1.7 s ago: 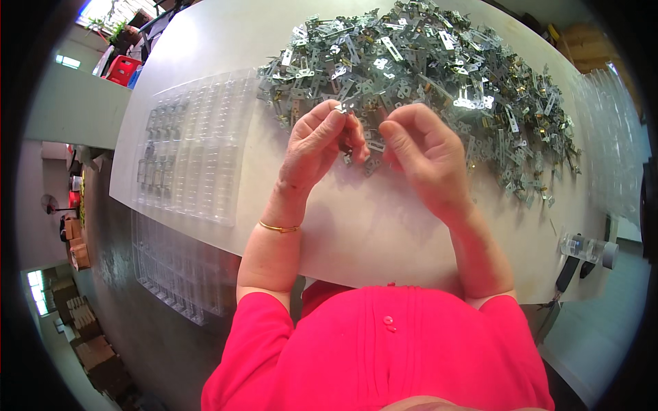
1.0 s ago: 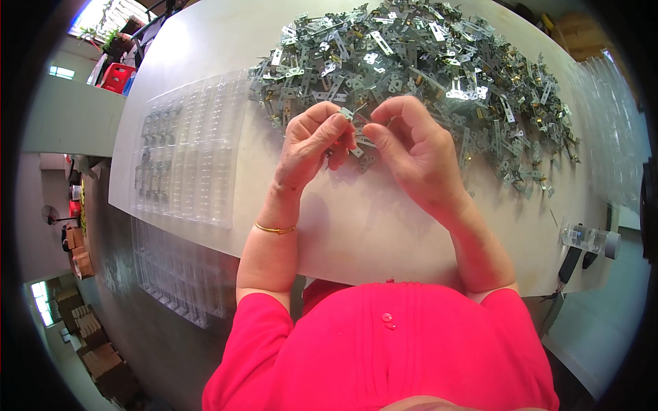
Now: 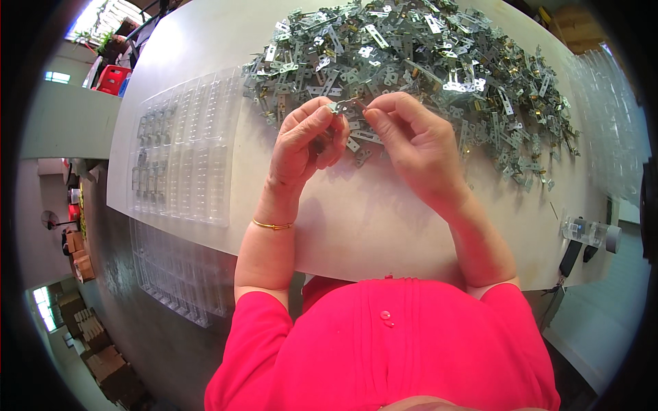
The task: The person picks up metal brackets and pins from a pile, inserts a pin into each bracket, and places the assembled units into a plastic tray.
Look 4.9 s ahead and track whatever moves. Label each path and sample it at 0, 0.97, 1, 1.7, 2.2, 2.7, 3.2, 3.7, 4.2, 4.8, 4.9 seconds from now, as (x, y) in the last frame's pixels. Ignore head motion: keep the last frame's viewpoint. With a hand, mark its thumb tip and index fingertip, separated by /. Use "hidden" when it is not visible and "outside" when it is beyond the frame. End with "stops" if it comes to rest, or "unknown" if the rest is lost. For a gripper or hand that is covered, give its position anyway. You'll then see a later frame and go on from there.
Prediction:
slotted metal bracket: (331, 123) (361, 133) (362, 136) (366, 122) (375, 111) (361, 102) (359, 114) (380, 114) (381, 125) (303, 90) (278, 87)
thin metal pin: (362, 105) (361, 119) (361, 121) (378, 99) (393, 82) (375, 96) (365, 110) (386, 95) (407, 81) (353, 149) (346, 160)
left hand: (318, 103)/(335, 123) (365, 141)/(360, 142) (367, 143)/(362, 143) (345, 120)/(362, 110) (359, 133)/(369, 116) (361, 127)/(354, 104) (365, 131)/(353, 107) (362, 125)/(365, 109) (386, 136)/(378, 113) (333, 91)/(325, 86) (302, 83)/(295, 79)
right hand: (372, 118)/(376, 116) (376, 125)/(370, 123) (374, 126)/(369, 125) (388, 103)/(386, 101) (408, 84)/(405, 80) (389, 110)/(390, 105) (382, 117)/(389, 116) (408, 95)/(404, 89) (414, 94)/(408, 88) (398, 122)/(388, 113) (348, 158)/(343, 157)

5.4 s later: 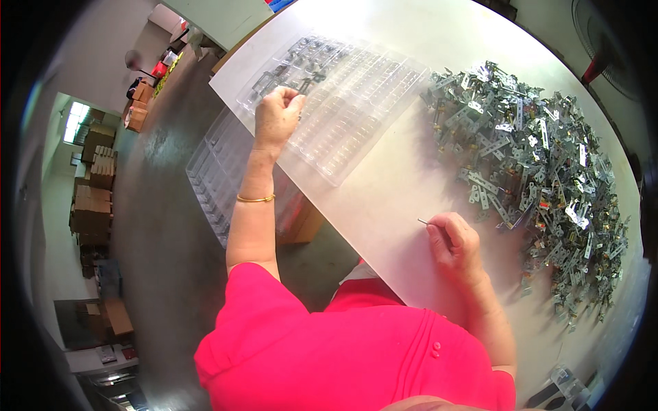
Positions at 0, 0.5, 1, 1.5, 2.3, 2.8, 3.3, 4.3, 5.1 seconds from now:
slotted metal bracket: (302, 95) (296, 101) (304, 105) (316, 110) stops
thin metal pin: (424, 222) (423, 222) (421, 224) (409, 230) (398, 232) hidden hidden (399, 232) (514, 183)
slotted metal bracket: hidden hidden hidden hidden hidden hidden hidden (572, 190) (504, 171)
left hand: (304, 97)/(298, 97) (298, 107)/(292, 107) (295, 108)/(287, 106) (447, 143)/(449, 140) (491, 194)/(495, 194) (533, 243)/(538, 244) (533, 262)/(540, 261) (566, 190)/(566, 185) (499, 168)/(499, 169)
right hand: (432, 229)/(434, 226) (431, 229)/(434, 226) (429, 230)/(432, 226) (417, 238)/(424, 235) (407, 241)/(413, 238) (406, 233)/(408, 229) (406, 230)/(408, 225) (406, 236)/(409, 233) (513, 196)/(510, 193)

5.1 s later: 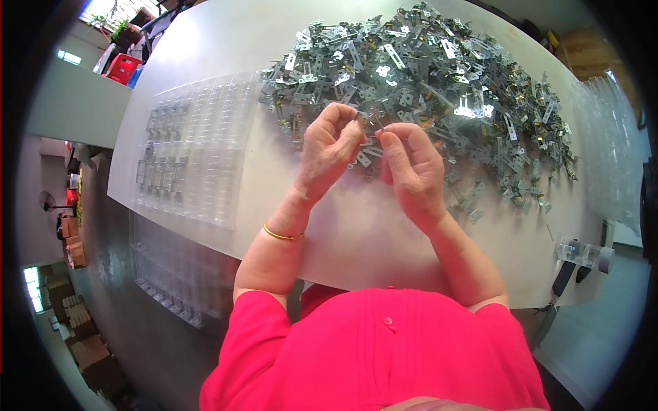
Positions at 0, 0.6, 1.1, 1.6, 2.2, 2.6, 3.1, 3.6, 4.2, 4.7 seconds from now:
slotted metal bracket: (367, 119) (374, 129) (399, 131) (373, 119) (377, 132) (393, 153) (385, 145) (392, 118) (364, 140) (367, 143)
left hand: (360, 120)/(362, 120) (366, 130)/(365, 127) (384, 145)/(383, 143) (361, 119)/(364, 124) (365, 133)/(366, 131) (380, 152)/(383, 148) (380, 144)/(379, 144) (366, 132)/(385, 103) (353, 121)/(372, 127) (360, 126)/(374, 134)
right hand: (384, 138)/(380, 137) (386, 138)/(392, 125) (407, 127)/(410, 122) (396, 134)/(397, 134) (397, 135)/(398, 130) (400, 135)/(395, 141) (395, 153)/(396, 148) (444, 108)/(432, 108) (399, 135)/(399, 134) (394, 142)/(398, 137)

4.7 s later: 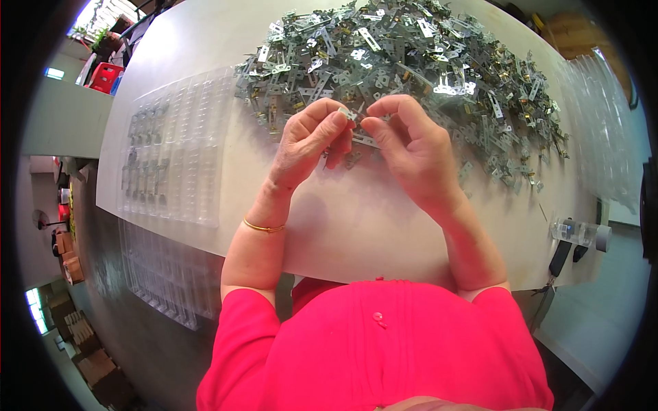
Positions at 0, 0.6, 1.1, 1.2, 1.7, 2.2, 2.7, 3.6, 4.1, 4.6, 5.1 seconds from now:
thin metal pin: (360, 113) (368, 103) (365, 102) (365, 103) (363, 110) (359, 122) (354, 109) (401, 85) (363, 125) (387, 103) (409, 84)
slotted metal bracket: (344, 127) (372, 139) (332, 124) (333, 124) (335, 130) (361, 143) (371, 148) (363, 114) (361, 125) (375, 123) (380, 130)
left hand: (336, 110)/(351, 118) (368, 134)/(371, 144) (322, 101)/(340, 120) (323, 101)/(341, 120) (328, 105)/(342, 123) (354, 132)/(360, 142) (370, 155)/(365, 156) (356, 133)/(371, 107) (360, 138)/(357, 94) (359, 139)/(365, 102) (384, 150)/(376, 127)
right hand: (372, 124)/(376, 118) (375, 118)/(376, 117) (373, 114)/(373, 123) (373, 115)/(373, 124) (373, 117)/(372, 123) (372, 121)/(363, 129) (368, 119)/(365, 119) (409, 93)/(409, 93) (377, 128)/(382, 126) (401, 109)/(400, 109) (415, 99)/(409, 96)

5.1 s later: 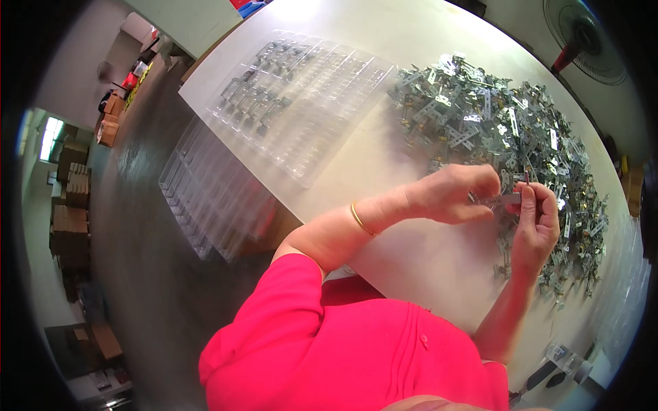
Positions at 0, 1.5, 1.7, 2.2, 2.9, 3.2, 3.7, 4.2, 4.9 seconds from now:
thin metal pin: (528, 177) (407, 208) (407, 209) (422, 190) (426, 196) (423, 195) (421, 198) (425, 198) hidden
slotted metal bracket: (502, 199) (309, 58) (314, 59) (313, 61) stops
left hand: (485, 213)/(490, 193) (301, 66)/(299, 66) (305, 66)/(302, 65) (369, 74)/(367, 73) (440, 234)/(452, 227) (442, 237)/(455, 233) (439, 238)/(442, 236) (437, 235)/(445, 232) (447, 226)/(435, 223)
right hand: (527, 190)/(523, 185) (415, 216)/(419, 213) (415, 216)/(419, 214) (428, 201)/(425, 204) (433, 204)/(427, 209) (430, 204)/(424, 209) (427, 206)/(421, 210) (429, 205)/(424, 214) (413, 213)/(422, 215)

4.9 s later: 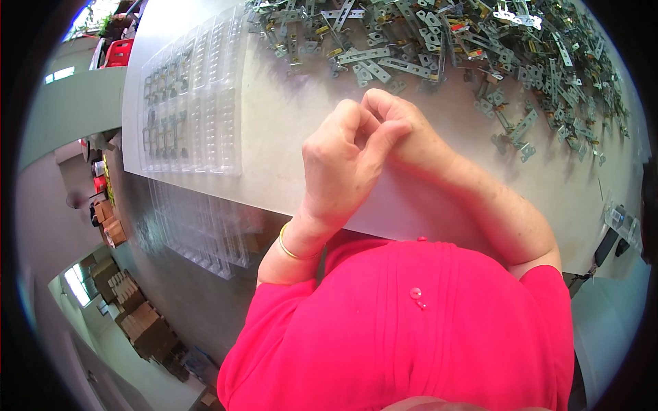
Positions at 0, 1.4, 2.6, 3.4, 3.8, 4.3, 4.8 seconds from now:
thin metal pin: hidden hidden (353, 120) (353, 121) (357, 122) (363, 118) (367, 120)
left hand: (393, 125)/(375, 130) (351, 111)/(368, 121) (452, 388)/(513, 379) (433, 402)/(498, 400) (435, 401)/(507, 394) (412, 331)/(448, 311) (189, 150)/(188, 144)
right hand: (353, 130)/(368, 124) (357, 117)/(366, 123) (361, 123)/(365, 128) (361, 124)/(363, 130) (364, 122)/(365, 129) (369, 122)/(371, 127) (371, 124)/(376, 128)

